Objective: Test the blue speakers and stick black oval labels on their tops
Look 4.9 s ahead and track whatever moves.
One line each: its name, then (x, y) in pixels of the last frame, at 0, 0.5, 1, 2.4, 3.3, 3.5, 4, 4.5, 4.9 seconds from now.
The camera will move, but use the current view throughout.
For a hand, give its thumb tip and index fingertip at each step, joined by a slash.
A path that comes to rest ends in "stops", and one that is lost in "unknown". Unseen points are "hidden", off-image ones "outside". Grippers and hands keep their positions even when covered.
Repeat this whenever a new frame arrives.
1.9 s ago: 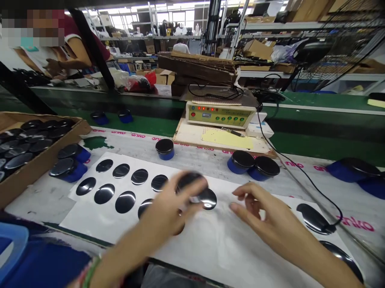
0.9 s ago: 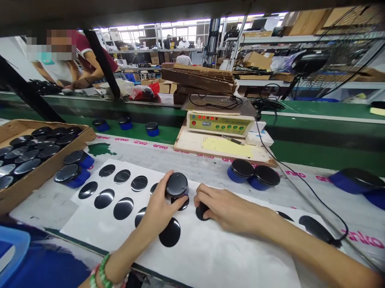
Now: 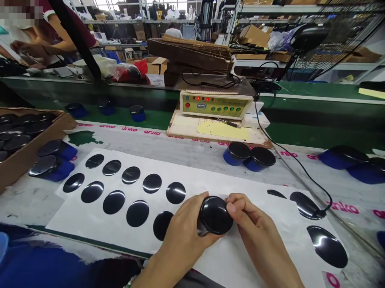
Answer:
blue speaker with black top: (213, 217) (213, 215) (212, 214) (144, 108) stops
blue speaker with black top: (237, 153) (237, 153) (237, 153) (236, 150) (231, 167) (215, 169) (193, 163) (221, 194) (221, 203)
black oval label: (217, 215) (214, 214) (214, 212) (143, 105) stops
black oval label: (162, 226) (162, 226) (162, 226) (162, 226) (162, 226) (162, 226) (188, 225) (273, 233) (259, 198)
left hand: (219, 231)/(209, 195) (218, 227)/(209, 194) (219, 226)/(208, 194) (242, 162)/(249, 143) (219, 174)/(234, 151) (221, 182)/(217, 152) (200, 169)/(192, 151) (221, 210)/(220, 172) (223, 226)/(219, 173)
right hand: (229, 204)/(232, 218) (224, 202)/(229, 215) (224, 203)/(231, 215) (264, 161)/(254, 148) (229, 180)/(236, 145) (216, 184)/(221, 151) (193, 238)/(183, 220) (274, 227)/(274, 208) (277, 193)/(272, 196)

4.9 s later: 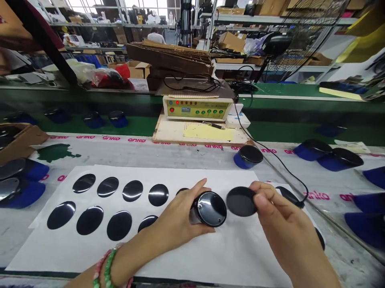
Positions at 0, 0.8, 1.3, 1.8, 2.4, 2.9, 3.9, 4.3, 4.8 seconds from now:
blue speaker with black top: (209, 209) (208, 207) (207, 206) (207, 205) (191, 184) (165, 157) (125, 117) stops
blue speaker with black top: (248, 157) (248, 157) (248, 157) (248, 157) (247, 159) (200, 164) (161, 177) (210, 232) (211, 230)
black oval label: (242, 201) (211, 208) (210, 206) (210, 205) (191, 181) (165, 155) (123, 112) stops
black oval label: (182, 193) (182, 193) (182, 193) (182, 193) (182, 193) (182, 193) (182, 212) (237, 229) (213, 228)
left hand: (213, 232)/(206, 178) (215, 232)/(208, 180) (216, 228)/(210, 181) (215, 227)/(207, 178) (190, 190)/(203, 171) (153, 114)/(150, 107) (168, 181)/(157, 161) (213, 256)/(203, 199) (218, 243)/(200, 198)
right hand: (258, 194)/(255, 196) (222, 196)/(227, 211) (221, 197)/(224, 208) (221, 198)/(224, 208) (241, 156)/(233, 153) (199, 168)/(191, 166) (189, 208)/(177, 220) (254, 232)/(260, 242) (225, 215)/(227, 230)

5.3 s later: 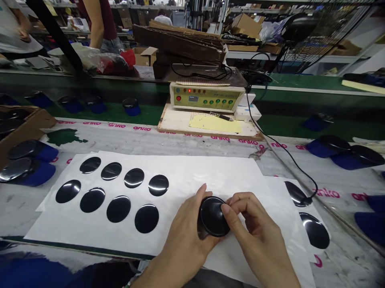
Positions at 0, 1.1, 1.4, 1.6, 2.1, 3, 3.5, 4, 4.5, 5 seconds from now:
blue speaker with black top: (213, 217) (215, 218) (194, 177) (181, 151) (152, 91) stops
blue speaker with black top: (328, 146) (328, 146) (328, 146) (328, 146) (328, 146) (328, 146) (347, 142) (256, 169) (263, 168) (269, 175)
black oval label: (215, 216) (220, 218) (205, 182) (194, 152) (156, 55) stops
black test cable with plug: (307, 200) (307, 200) (307, 200) (307, 200) (307, 200) (307, 200) (359, 198) (309, 203) (296, 185) (286, 189)
left hand: (222, 229)/(206, 187) (213, 228)/(230, 206) (161, 102)/(158, 93) (166, 95)/(160, 89) (216, 182)/(211, 155) (311, 164)/(315, 159) outside/(376, 134) (323, 166)/(282, 151) (342, 154)/(284, 131) (295, 213)/(318, 142)
right hand: (226, 207)/(229, 219) (256, 215)/(257, 201) (236, 231)/(238, 199) (240, 220)/(237, 191) (257, 236)/(256, 197) outside/(376, 200) outside/(377, 200) outside/(361, 198) (364, 196)/(345, 190) (303, 194)/(297, 195)

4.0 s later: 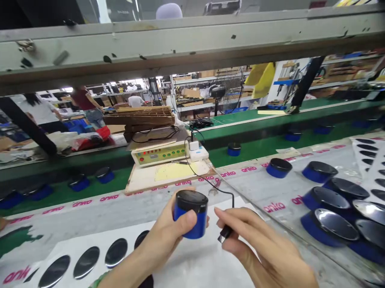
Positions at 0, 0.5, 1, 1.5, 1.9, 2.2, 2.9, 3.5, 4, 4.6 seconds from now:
blue speaker with black top: (191, 214) (179, 217) (190, 220) (192, 225) (194, 230) (158, 191) (147, 193) stops
blue speaker with black top: (234, 149) (234, 149) (234, 149) (234, 149) (234, 149) (234, 149) (176, 205) (167, 197) (163, 191) (164, 205)
black test cable with plug: (224, 234) (208, 222) (217, 225) (216, 212) (215, 204) (215, 198) (193, 174) (194, 182) (186, 196) (188, 201)
left hand: (194, 209)/(196, 195) (172, 210)/(182, 186) (200, 252)/(190, 193) unknown
right hand: (231, 240)/(227, 222) (207, 226)/(200, 225) (209, 229)/(202, 233) (214, 245)/(207, 256) (214, 246)/(208, 255) (208, 193)/(209, 199) (168, 193)/(189, 175) (181, 191)/(171, 187) (180, 198)/(187, 217) (181, 203)/(190, 225)

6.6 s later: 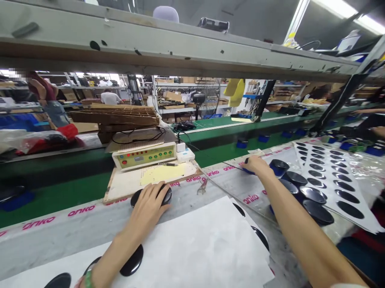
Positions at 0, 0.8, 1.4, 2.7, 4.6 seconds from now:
blue speaker with black top: (249, 166) (149, 197) (157, 211) (175, 206) (178, 189)
blue speaker with black top: (281, 211) (281, 211) (281, 211) (281, 211) (303, 193)
black test cable with plug: (242, 166) (185, 194) (181, 206) (196, 200) hidden
left hand: (170, 202)/(171, 187) (139, 187)/(155, 172) (144, 192)/(159, 174) (177, 229)/(192, 207) (310, 204)/(283, 182)
right hand: (239, 155)/(244, 152) (189, 196)/(184, 207) (187, 207)/(192, 229) (193, 213)/(184, 216) (217, 226)/(205, 220)

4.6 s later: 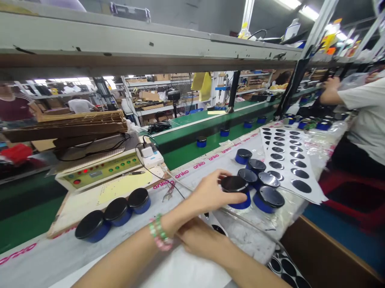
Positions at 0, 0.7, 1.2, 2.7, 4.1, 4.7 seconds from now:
blue speaker with black top: (235, 191) (104, 241) (89, 239) (121, 234) (18, 280) hidden
blue speaker with black top: hidden hidden hidden hidden (28, 231) (58, 237)
black test cable with plug: hidden (115, 247) (125, 238) hidden (62, 217) (113, 206)
left hand: (251, 198)/(235, 176) (74, 226)/(118, 196) (101, 265)/(79, 202) (109, 249)/(136, 222) outside/(65, 202) (88, 240)/(52, 207)
right hand: (179, 234)/(167, 230) (111, 254)/(121, 280) (124, 238)/(135, 261) (188, 134)/(193, 132) (60, 219)/(77, 228) (115, 213)/(95, 220)

